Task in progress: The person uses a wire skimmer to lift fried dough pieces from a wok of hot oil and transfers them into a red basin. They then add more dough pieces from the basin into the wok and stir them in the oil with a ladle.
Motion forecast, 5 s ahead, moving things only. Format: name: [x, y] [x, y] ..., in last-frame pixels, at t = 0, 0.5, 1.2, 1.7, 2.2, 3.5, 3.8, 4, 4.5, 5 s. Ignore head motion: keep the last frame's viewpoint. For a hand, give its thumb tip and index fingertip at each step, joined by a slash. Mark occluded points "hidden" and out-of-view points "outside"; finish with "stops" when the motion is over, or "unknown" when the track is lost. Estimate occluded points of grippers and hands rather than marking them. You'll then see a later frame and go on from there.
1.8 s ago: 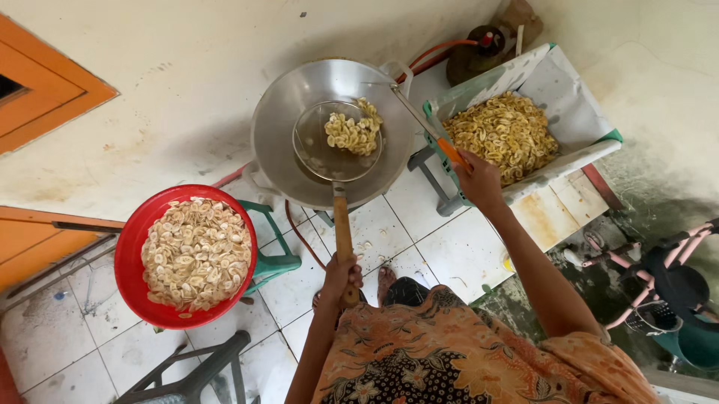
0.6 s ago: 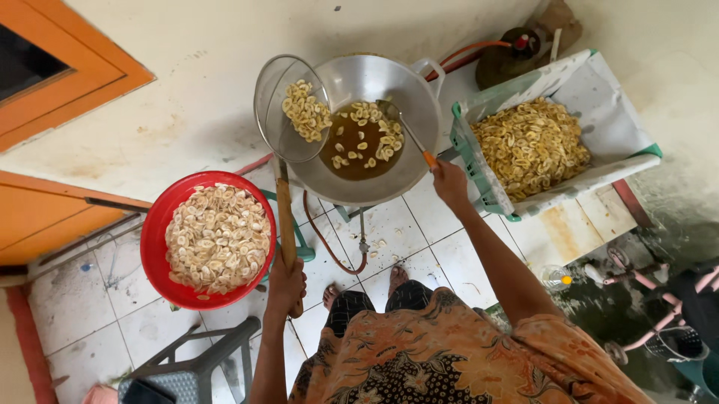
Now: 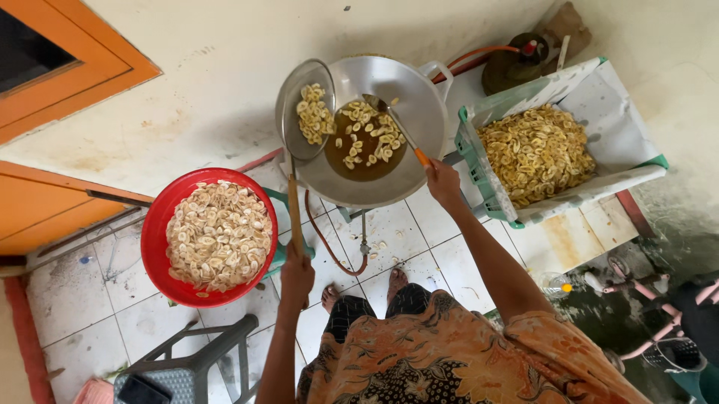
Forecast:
wire skimmer with wooden handle: [300, 135] [337, 156] [354, 155] [377, 154] [366, 152] [299, 136] [297, 144] [298, 146] [300, 147] [341, 157]
metal spatula with orange handle: [402, 130] [439, 132] [412, 158] [457, 141] [455, 140] [368, 137] [367, 150] [380, 156] [398, 146] [430, 136]
left hand: [308, 258]/[294, 242] [366, 257]/[354, 251] [392, 255]/[381, 250] [383, 253]/[386, 249] [362, 272]/[369, 267] [316, 268]/[323, 259] [318, 268]/[323, 260] [323, 263]/[326, 258] [337, 263]/[335, 264] [381, 273]/[372, 267]
right hand: [425, 164]/[427, 160] [464, 176]/[463, 170] [437, 197]/[434, 197] [483, 202]/[477, 197] [481, 198]/[478, 191] [388, 160]/[392, 154] [400, 170]/[396, 156] [413, 171]/[407, 160] [431, 168]/[428, 155] [466, 165]/[463, 151]

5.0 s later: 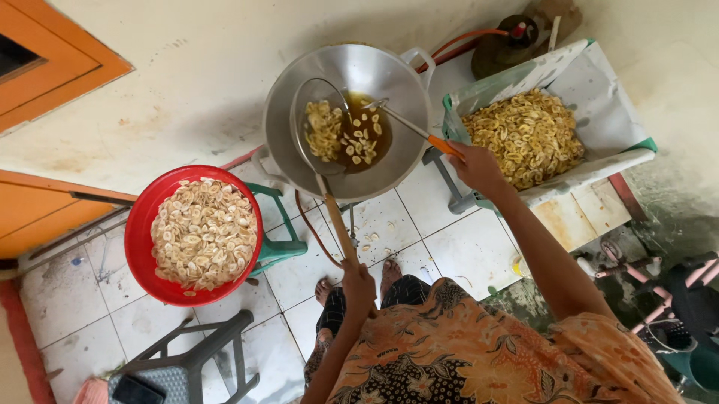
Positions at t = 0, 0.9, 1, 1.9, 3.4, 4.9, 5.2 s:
wire skimmer with wooden handle: [320, 150] [360, 136] [356, 139] [303, 129] [340, 139] [290, 146] [309, 160]
metal spatula with orange handle: [411, 126] [445, 107] [446, 110] [437, 142] [450, 141] [372, 134] [379, 125]
left hand: [365, 267]/[357, 261] [387, 219]/[389, 220] [369, 230]/[375, 226] [314, 245]/[311, 245] [335, 259]/[339, 256] [299, 273]/[305, 266] [312, 269]/[316, 267]
right hand: [449, 155]/[446, 140] [485, 155]/[486, 135] [485, 156]/[489, 138] [465, 186]/[471, 171] [477, 192]/[485, 178] [387, 166]/[387, 169] [398, 163]/[403, 173]

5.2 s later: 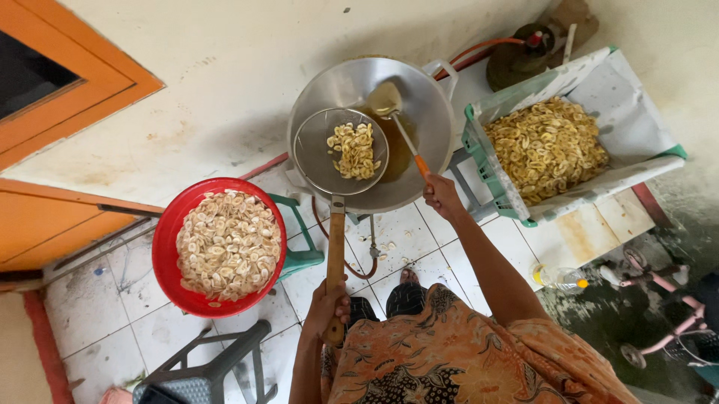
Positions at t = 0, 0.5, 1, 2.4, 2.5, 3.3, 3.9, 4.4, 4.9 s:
wire skimmer with wooden handle: [339, 173] [345, 159] [331, 127] [341, 165] [341, 163] [335, 133] [324, 144] [327, 152] [343, 164]
metal spatula with orange handle: [406, 137] [432, 125] [417, 178] [399, 133] [403, 128] [391, 200] [380, 202] [424, 175] [419, 145]
left hand: [345, 282]/[347, 279] [343, 275]/[342, 278] [329, 271]/[341, 259] [338, 277]/[345, 270] [336, 274]/[344, 268] [321, 274]/[330, 266] [320, 280]/[332, 269] [327, 282]/[335, 270] [345, 280]/[351, 271]
right hand: [425, 175]/[430, 184] [452, 172]/[448, 182] [446, 200]/[439, 210] [430, 174]/[431, 177] [434, 174]/[435, 177] [416, 226]/[411, 230] [411, 219]/[421, 237] [461, 207]/[461, 216] [453, 189]/[454, 194]

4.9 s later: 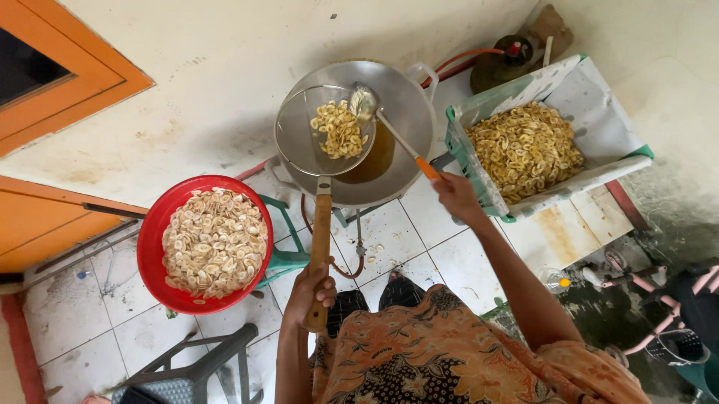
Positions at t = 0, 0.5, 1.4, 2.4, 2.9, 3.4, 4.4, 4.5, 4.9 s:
wire skimmer with wooden handle: [325, 154] [327, 149] [315, 147] [334, 159] [321, 144] [320, 152] [340, 154] [347, 151] [347, 145]
metal spatula with orange handle: [399, 138] [391, 137] [385, 189] [417, 129] [406, 182] [411, 160] stops
left hand: [325, 265]/[333, 258] [328, 265]/[337, 257] [324, 272]/[328, 266] [336, 269]/[344, 261] [329, 264]/[337, 256] [330, 268]/[337, 261] [359, 265]/[366, 258] [360, 264]/[369, 258] [361, 272]/[369, 264]
right hand: [432, 180]/[433, 186] [419, 185]/[422, 183] [416, 212]/[406, 218] [443, 172]/[439, 184] [431, 203]/[422, 215] [431, 185]/[421, 191] [432, 214]/[436, 204] [436, 216]/[438, 214] [439, 205]/[425, 211]

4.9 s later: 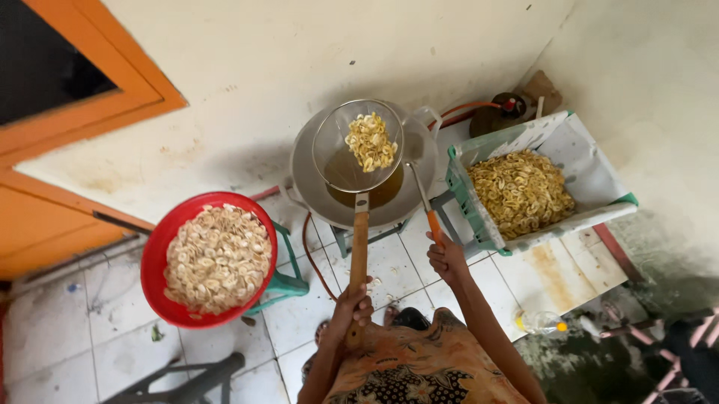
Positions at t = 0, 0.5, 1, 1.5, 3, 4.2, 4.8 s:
wire skimmer with wooden handle: [359, 168] [342, 173] [334, 172] [336, 170] [368, 187] [367, 176] [358, 167]
metal spatula with orange handle: [420, 189] [409, 195] [401, 203] [411, 191] [421, 213] [424, 203] [429, 201]
left hand: [365, 286]/[372, 281] [335, 285]/[345, 279] [328, 283]/[338, 277] [338, 279]/[345, 272] [375, 284]/[378, 280] [376, 284]/[379, 276] [370, 280]/[371, 271]
right hand: [440, 229]/[427, 235] [424, 234]/[410, 237] [412, 238]/[400, 240] [428, 230]/[415, 237] [440, 270]/[448, 260] [443, 268]/[450, 258] [447, 271]/[454, 261]

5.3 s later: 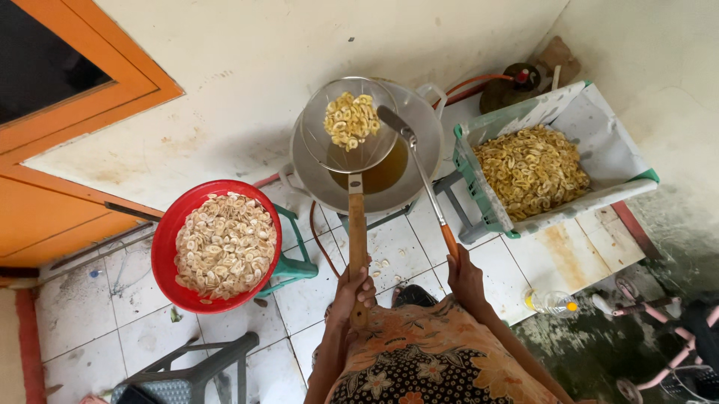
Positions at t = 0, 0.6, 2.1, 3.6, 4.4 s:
wire skimmer with wooden handle: [353, 148] [347, 132] [353, 136] [357, 144] [368, 145]
metal spatula with orange handle: [427, 183] [423, 186] [419, 190] [412, 198] [405, 150]
right hand: [448, 259]/[454, 248] [442, 251]/[449, 242] [442, 260]/[448, 254] [439, 262]/[446, 255] [430, 192]/[435, 195]

